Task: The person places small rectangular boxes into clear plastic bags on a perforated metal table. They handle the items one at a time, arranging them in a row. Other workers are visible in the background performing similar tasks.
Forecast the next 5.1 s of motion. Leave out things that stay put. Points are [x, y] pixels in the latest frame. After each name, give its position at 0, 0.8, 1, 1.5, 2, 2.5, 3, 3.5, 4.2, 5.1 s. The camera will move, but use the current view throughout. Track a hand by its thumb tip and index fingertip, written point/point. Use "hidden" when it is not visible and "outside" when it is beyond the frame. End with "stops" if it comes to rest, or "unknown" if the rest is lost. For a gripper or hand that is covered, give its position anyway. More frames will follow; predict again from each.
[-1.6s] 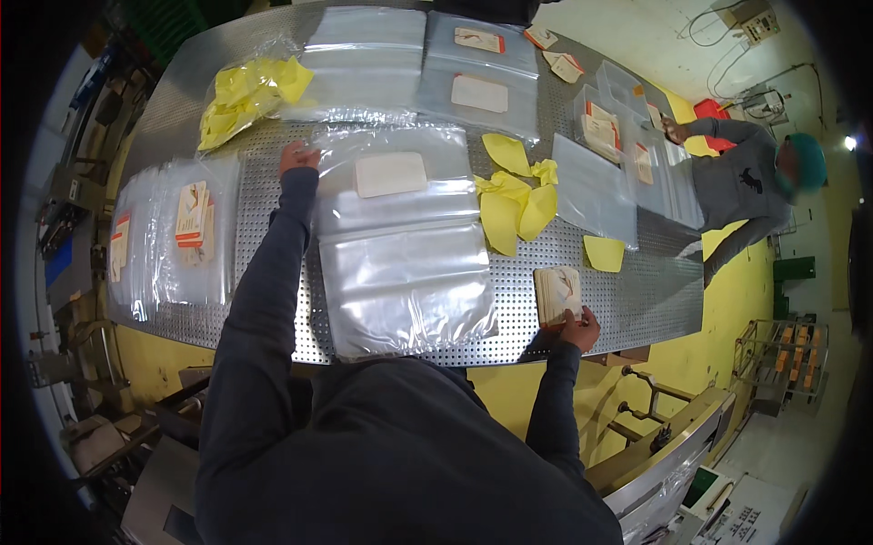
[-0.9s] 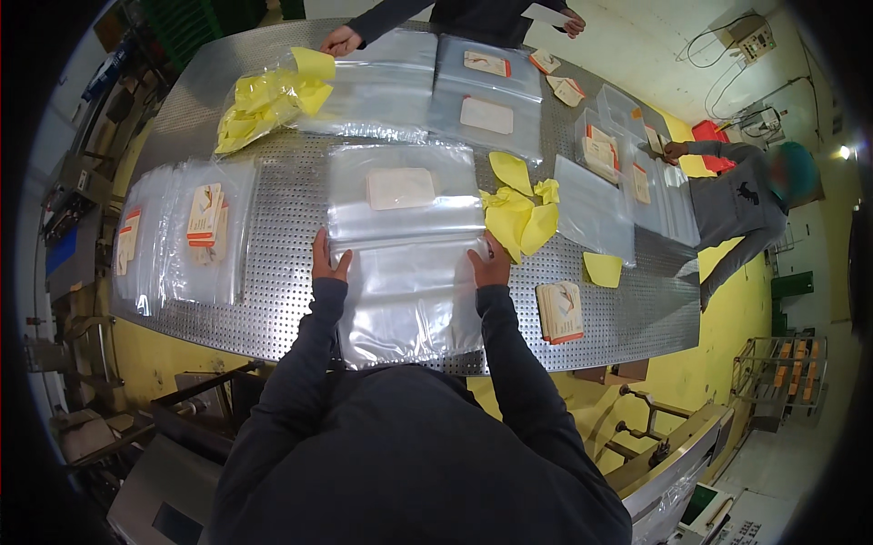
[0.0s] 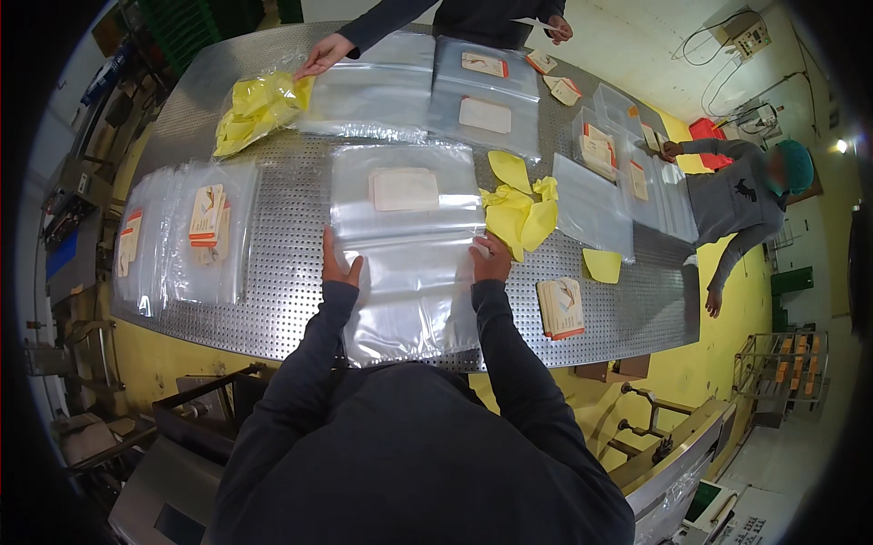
cream and orange product label: [562, 307] [562, 307] [562, 307] [562, 307] [568, 308] [444, 279] [418, 274] [425, 277] [442, 285] [376, 245]
left hand: [360, 259]/[326, 228] [360, 261]/[330, 229] [358, 262]/[328, 229] [357, 265]/[335, 232] [356, 260]/[335, 229] [463, 311]/[462, 292] [448, 303]/[444, 289] [444, 307]/[444, 293] [441, 309]/[434, 280] [354, 267]/[358, 268]
right hand: [471, 249]/[480, 237] [472, 247]/[482, 235] [478, 246]/[487, 236] [565, 296]/[577, 291] [587, 322]/[591, 325] [473, 310]/[471, 308] [465, 306]/[457, 304] [457, 309]/[454, 310] [449, 306]/[449, 308] [569, 252]/[564, 250]

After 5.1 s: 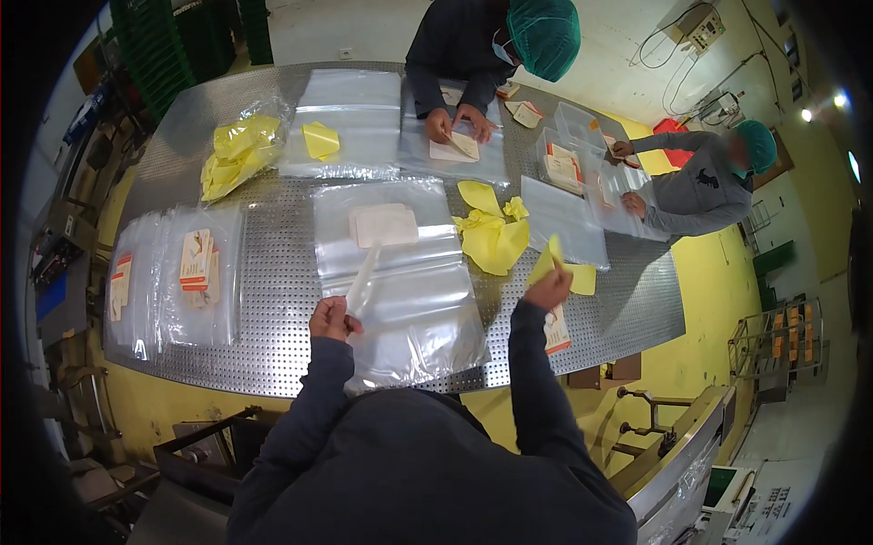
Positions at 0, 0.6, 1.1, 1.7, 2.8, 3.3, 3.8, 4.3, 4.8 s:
cream and orange product label: [363, 279] [420, 322] [414, 328] [413, 328] [413, 326] [412, 328] [408, 329] [408, 328] [389, 225]
clear plastic bag: [412, 324] [412, 324] [412, 324] [412, 324] [412, 324] [412, 324] [404, 331] [405, 330] [394, 238]
yellow backing paper: [546, 262] [495, 246] stops
left hand: [343, 302]/[347, 303] [389, 350]/[388, 344] [372, 336]/[365, 310] [382, 343]/[372, 311] [386, 347]/[386, 316] [387, 349]/[387, 318] [370, 363]/[370, 345] [363, 353]/[362, 342] [345, 252]/[344, 251]
right hand: [546, 268]/[541, 266] [464, 313]/[459, 315] [452, 318]/[452, 315] [446, 320]/[447, 318] [447, 332]/[442, 310] [451, 346]/[453, 341] [449, 332]/[453, 332] [450, 324]/[452, 330] [538, 316]/[548, 309]

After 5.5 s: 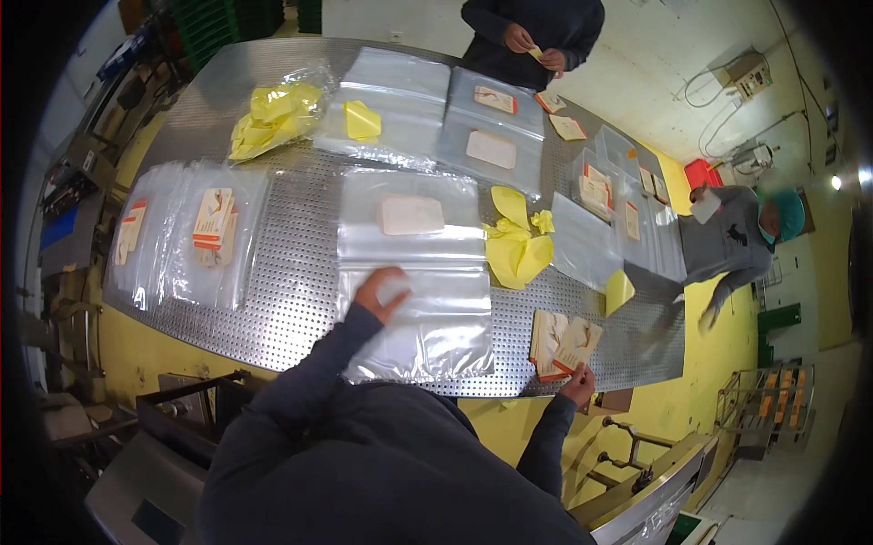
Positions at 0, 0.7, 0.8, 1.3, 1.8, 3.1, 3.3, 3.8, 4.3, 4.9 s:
cream and orange product label: [577, 346] [404, 294] [404, 294] [406, 288] [422, 300] [391, 261] [413, 291] [427, 319] [421, 327] [419, 327]
left hand: [408, 295]/[403, 272] [423, 326]/[420, 314] [419, 325]/[418, 314] [419, 323]/[415, 313] [425, 330]/[418, 311] [367, 295]/[365, 289] [382, 324]/[382, 319] [388, 346]/[385, 301] [392, 352]/[391, 302] [391, 341]/[396, 310]
right hand: [578, 359]/[574, 363] [436, 333]/[432, 326] [433, 333]/[429, 327] [430, 330]/[428, 328] [427, 334]/[429, 333] [517, 254]/[521, 244] [463, 298]/[457, 300] [462, 332]/[463, 330] [454, 339]/[455, 337] [454, 328]/[466, 329]

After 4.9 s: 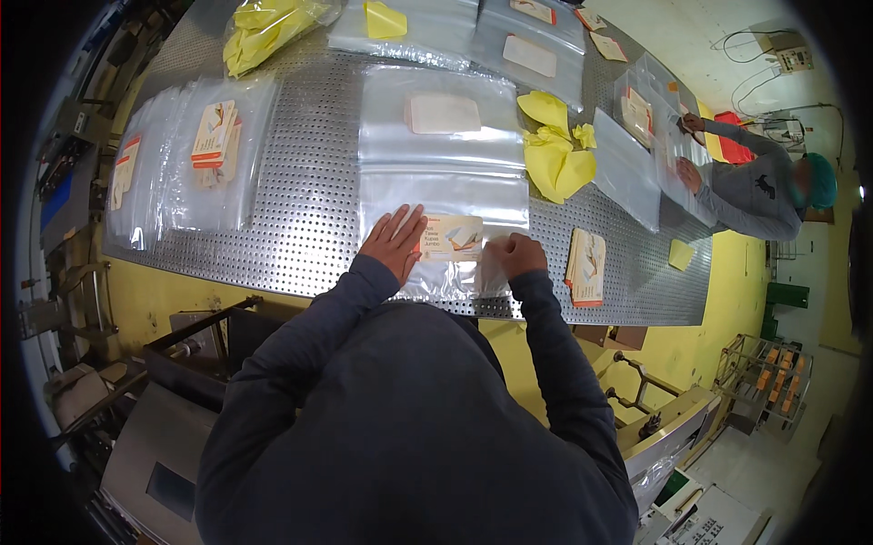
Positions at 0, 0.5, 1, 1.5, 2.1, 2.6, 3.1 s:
cream and orange product label: [450, 238] [450, 238] [448, 236] [454, 132] [450, 114] stops
cream and orange product label: [587, 266] [587, 266] [587, 266] [587, 266] [592, 275] [502, 217] [466, 196]
clear plastic bag: [443, 234] [443, 234] [445, 240] [450, 128] [442, 115] stops
left hand: [418, 254]/[425, 219] [415, 257]/[424, 220] [388, 261]/[400, 241] [383, 126]/[381, 123] [399, 186]/[387, 150] [503, 240]/[500, 226] [485, 235]/[476, 214]
right hand: [487, 242]/[500, 244] [492, 266]/[492, 244] [494, 242]/[496, 248] [587, 270]/[601, 271] [602, 295]/[602, 299] [514, 246]/[512, 243] [494, 243]/[489, 237]

